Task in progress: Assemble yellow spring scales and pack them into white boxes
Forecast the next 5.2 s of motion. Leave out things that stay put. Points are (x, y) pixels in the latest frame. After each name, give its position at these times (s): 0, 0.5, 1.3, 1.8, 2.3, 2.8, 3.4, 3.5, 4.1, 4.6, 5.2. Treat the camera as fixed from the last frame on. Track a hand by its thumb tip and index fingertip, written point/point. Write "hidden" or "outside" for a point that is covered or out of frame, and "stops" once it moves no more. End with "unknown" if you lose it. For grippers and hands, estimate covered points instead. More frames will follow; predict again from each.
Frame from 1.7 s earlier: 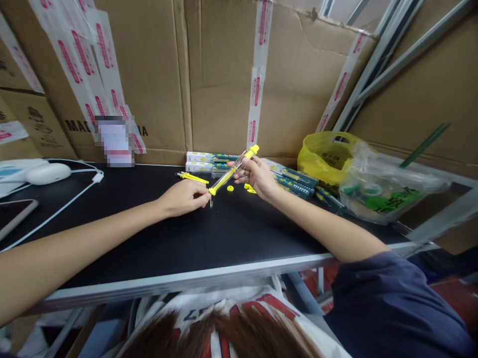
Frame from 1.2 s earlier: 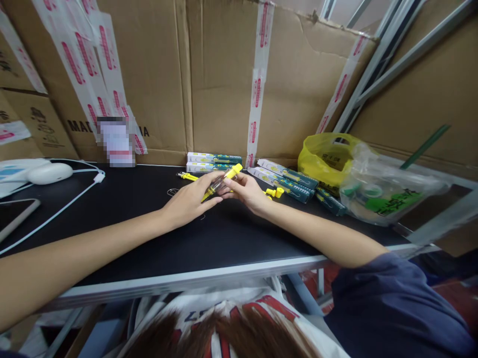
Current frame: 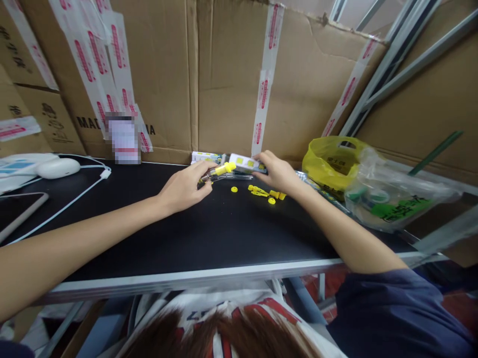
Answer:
assembled yellow spring scale: (213, 174) (206, 172) (207, 176) (214, 185) (219, 191) (218, 188) (214, 199) (216, 200) (218, 207) (231, 189) (237, 183)
white and teal box: (263, 169) (257, 185) (257, 188) (259, 195) (263, 202) (270, 197) (273, 193) (273, 193) (273, 199) (279, 189) (283, 191)
left hand: (208, 183)/(218, 168) (214, 179)/(212, 176) (218, 184)/(216, 177) (226, 198)/(221, 183) (229, 204)/(224, 195) (226, 199)/(224, 188) (223, 207)/(222, 198) (221, 208)/(222, 199) (228, 219)/(227, 197) (217, 194)/(218, 183) (215, 179)/(211, 179)
right hand: (255, 173)/(254, 163) (247, 192)/(243, 178) (250, 192)/(238, 174) (237, 206)/(230, 171) (227, 210)/(230, 188) (237, 195)/(240, 185) (237, 200)/(236, 188) (236, 202)/(233, 189) (231, 208)/(219, 202) (245, 194)/(233, 185) (246, 191)/(244, 175)

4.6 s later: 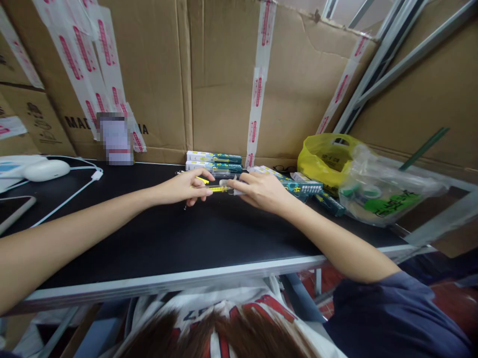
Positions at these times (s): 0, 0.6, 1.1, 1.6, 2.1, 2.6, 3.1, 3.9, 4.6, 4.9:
assembled yellow spring scale: (226, 188) (233, 181) (224, 193) (223, 199) (224, 194) (223, 199) (222, 191) hidden hidden hidden
white and teal box: (273, 187) (277, 188) (269, 198) (262, 204) (262, 201) (262, 203) (262, 201) (260, 195) stops
left hand: (213, 193)/(213, 182) (210, 178)/(207, 178) (221, 194)/(219, 191) (226, 204)/(219, 204) (221, 195)/(219, 197) (220, 198)/(217, 201) (219, 191)/(216, 194) (220, 188)/(213, 182) (220, 195)/(218, 196) (216, 188)/(219, 188)
right hand: (241, 192)/(228, 184) (242, 190)/(239, 173) (232, 201)/(233, 190) (226, 209)/(225, 195) (228, 205)/(223, 186) (227, 209)/(217, 189) (232, 206)/(230, 186) (229, 200)/(232, 184) (226, 205)/(225, 186) (229, 201)/(227, 185)

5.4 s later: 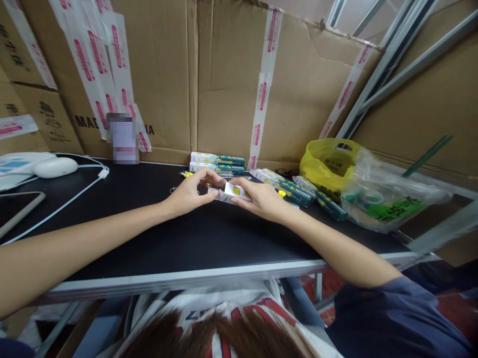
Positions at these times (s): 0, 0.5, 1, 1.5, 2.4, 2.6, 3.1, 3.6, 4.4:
white and teal box: (258, 198) (257, 201) (257, 200) (257, 200) (257, 201) (258, 202) (222, 181) (208, 177) (219, 159)
left hand: (219, 193)/(217, 184) (221, 198)/(222, 190) (220, 192)/(220, 192) (222, 186)/(218, 189) (227, 194)/(217, 195) (229, 203)/(218, 198) (201, 163)/(191, 165) (178, 153)/(172, 154) (186, 159)/(185, 150)
right hand: (233, 199)/(230, 185) (231, 204)/(228, 188) (232, 202)/(229, 186) (232, 204)/(228, 187) (230, 205)/(227, 187) (228, 205)/(225, 190) (235, 201)/(234, 181) (238, 206)/(233, 192) (249, 170)/(247, 161)

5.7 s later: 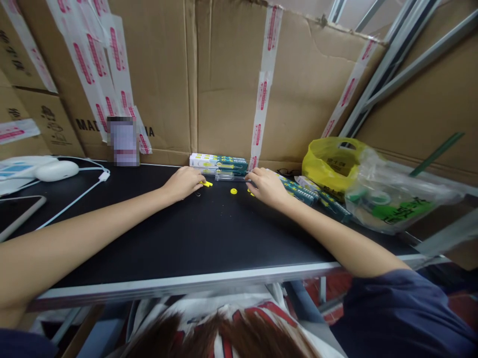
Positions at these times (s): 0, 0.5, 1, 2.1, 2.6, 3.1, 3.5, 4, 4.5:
yellow plastic rod: (203, 182) (206, 182) (227, 204) (232, 198) (235, 200) (234, 200) (234, 201) (228, 197) (231, 195)
small yellow disc: (271, 203) (271, 203) (271, 203) (271, 203) (267, 204) (257, 197) (249, 192) (238, 193) (241, 190)
left hand: (204, 184)/(205, 186) (206, 182)/(206, 183) (225, 205)/(227, 203) (224, 195)/(222, 194) (224, 201)/(225, 198) (224, 201)/(225, 198) (223, 202)/(224, 199) (222, 198)/(220, 197) (222, 198)/(222, 196)
right hand: (248, 184)/(248, 182) (253, 179)/(252, 180) (235, 197)/(238, 209) (261, 188)/(263, 190) (271, 205)/(265, 204) (255, 211)/(252, 207) (245, 202)/(246, 200) (237, 191)/(242, 189) (238, 187)/(239, 187)

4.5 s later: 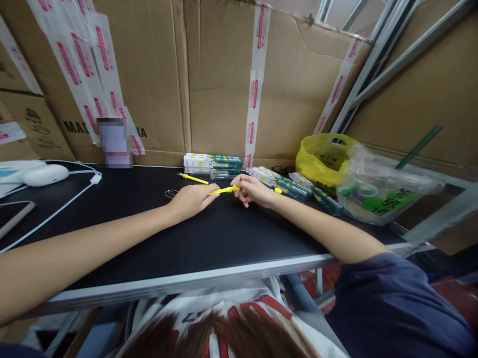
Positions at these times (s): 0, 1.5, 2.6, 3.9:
yellow plastic rod: (221, 191) (219, 193) (209, 171) (224, 205)
left hand: (217, 196)/(217, 195) (209, 196)/(220, 191) (207, 173)/(211, 170) (225, 208)/(224, 209)
right hand: (233, 185)/(234, 185) (226, 186)/(232, 189) (193, 193)/(193, 189) (233, 206)/(235, 205)

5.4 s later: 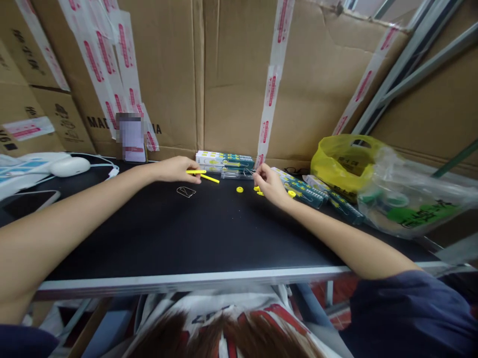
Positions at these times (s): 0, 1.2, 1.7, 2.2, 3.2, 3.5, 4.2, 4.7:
yellow plastic rod: (194, 172) (225, 197) (227, 199) stops
metal wire hook: (249, 173) (235, 198) hidden hidden hidden hidden hidden hidden
left hand: (200, 183)/(196, 181) (228, 199)/(224, 201) (228, 202)/(224, 206) (232, 203)/(225, 205) (229, 201)/(226, 204) (230, 200)/(227, 206) (230, 200)/(228, 208) (227, 201)/(225, 209)
right hand: (254, 175)/(257, 178) (236, 199)/(237, 201) (236, 204)/(237, 203) (235, 204)/(240, 204) (236, 201)/(237, 200) (236, 201)/(237, 201) stops

